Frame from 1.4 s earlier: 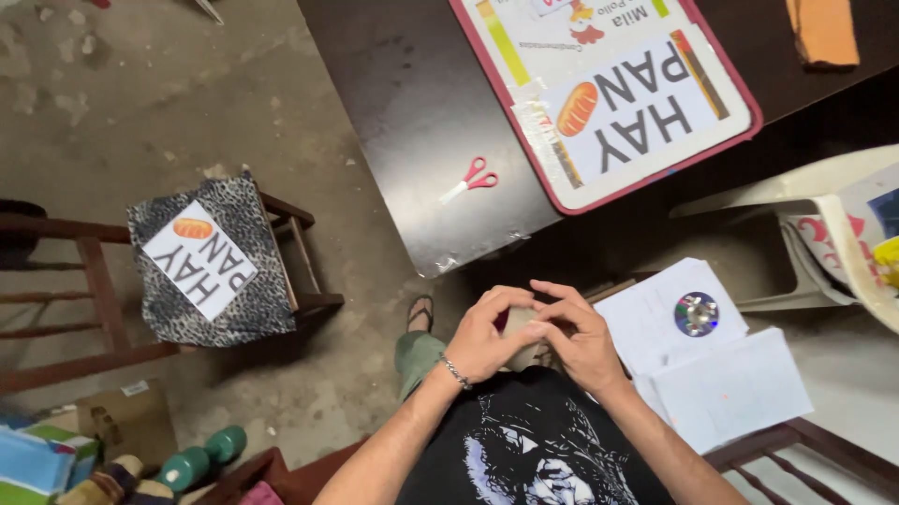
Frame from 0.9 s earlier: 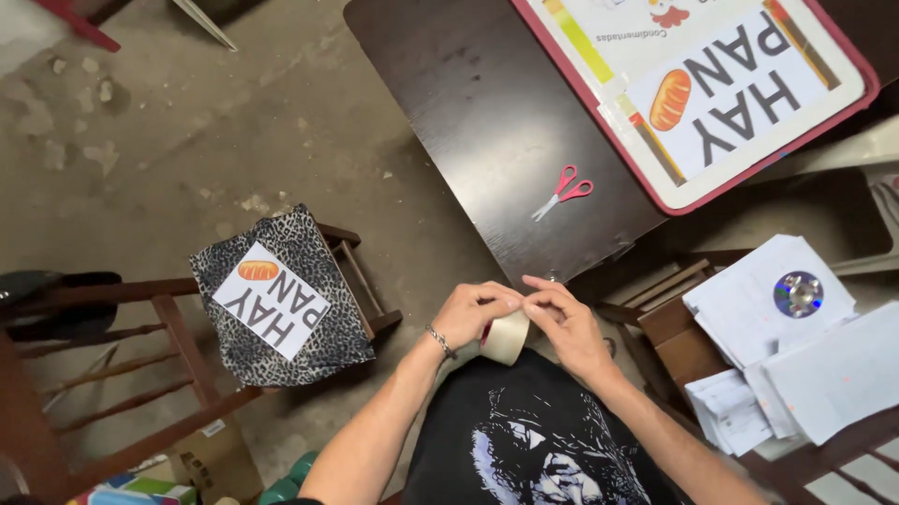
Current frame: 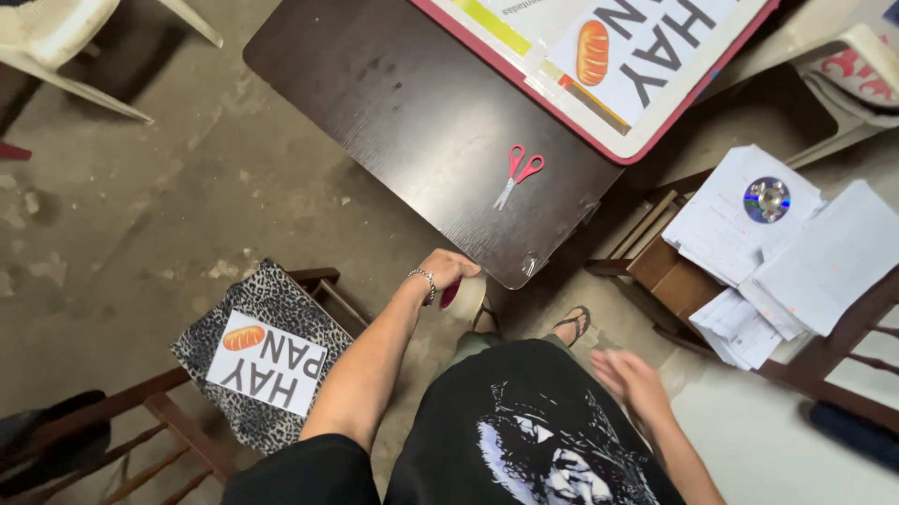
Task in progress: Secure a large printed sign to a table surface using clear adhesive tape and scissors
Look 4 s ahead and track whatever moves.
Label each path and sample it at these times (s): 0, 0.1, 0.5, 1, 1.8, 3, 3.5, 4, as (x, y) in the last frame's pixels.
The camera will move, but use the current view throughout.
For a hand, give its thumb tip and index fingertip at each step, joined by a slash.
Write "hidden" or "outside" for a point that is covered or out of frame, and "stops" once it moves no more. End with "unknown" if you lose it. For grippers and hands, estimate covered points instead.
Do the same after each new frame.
roll of clear adhesive tape: (462, 295) (463, 293) (460, 302) (461, 289) (463, 292) (468, 292) (470, 289) (476, 279)
left hand: (478, 271)/(477, 271) (477, 271)/(480, 269) (476, 277)/(478, 275) (480, 262)/(478, 265) (482, 262)/(478, 267) (489, 255)/(459, 251) (485, 257)/(457, 249) (495, 266)/(453, 247)
right hand: (611, 354)/(597, 355) (553, 331)/(543, 332) (460, 318)/(459, 318) (460, 302)/(456, 305) (461, 303)/(456, 306) (462, 305)/(456, 305) (455, 309)/(453, 313) (473, 312)/(472, 301)

